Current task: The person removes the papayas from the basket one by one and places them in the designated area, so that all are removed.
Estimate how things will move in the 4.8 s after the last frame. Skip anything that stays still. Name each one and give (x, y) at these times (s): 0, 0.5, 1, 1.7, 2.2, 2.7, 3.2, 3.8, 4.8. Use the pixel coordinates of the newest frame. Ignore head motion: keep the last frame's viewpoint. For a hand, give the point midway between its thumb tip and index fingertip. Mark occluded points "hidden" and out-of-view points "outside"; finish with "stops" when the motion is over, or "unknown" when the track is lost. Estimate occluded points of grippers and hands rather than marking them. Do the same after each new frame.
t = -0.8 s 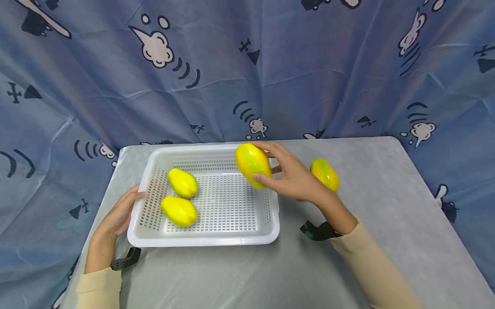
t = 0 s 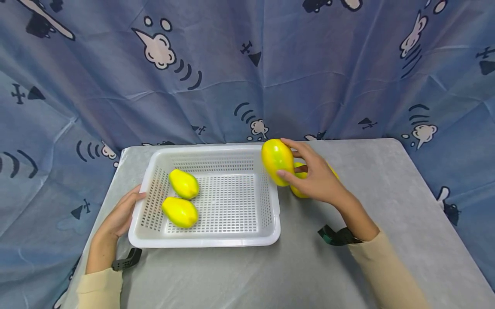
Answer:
yellow papaya with green stripe: (278, 161) (292, 159) (311, 160) (329, 159) (345, 161) (351, 164) (350, 169) (349, 173) (348, 175)
right hand: (287, 156) (302, 154) (321, 154) (340, 154) (356, 155) (363, 158) (362, 162) (359, 166) (359, 166)

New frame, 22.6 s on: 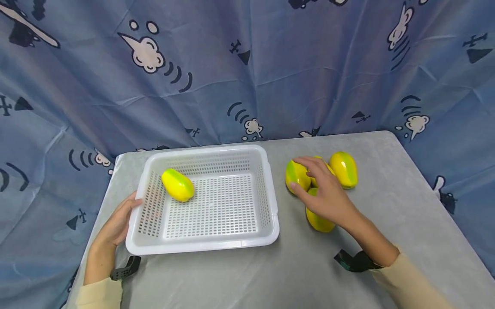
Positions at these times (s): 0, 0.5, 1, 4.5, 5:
right hand: (301, 172) (279, 167) (253, 164) (178, 183) (180, 185)

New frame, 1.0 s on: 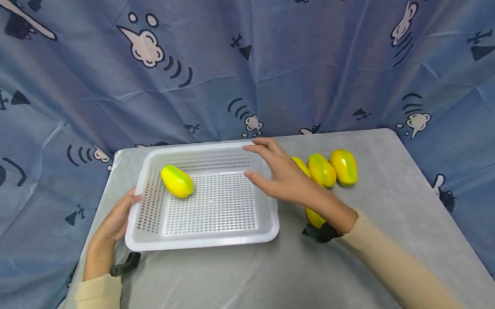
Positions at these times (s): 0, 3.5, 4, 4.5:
right hand: (254, 161) (178, 180) (180, 182) (179, 186)

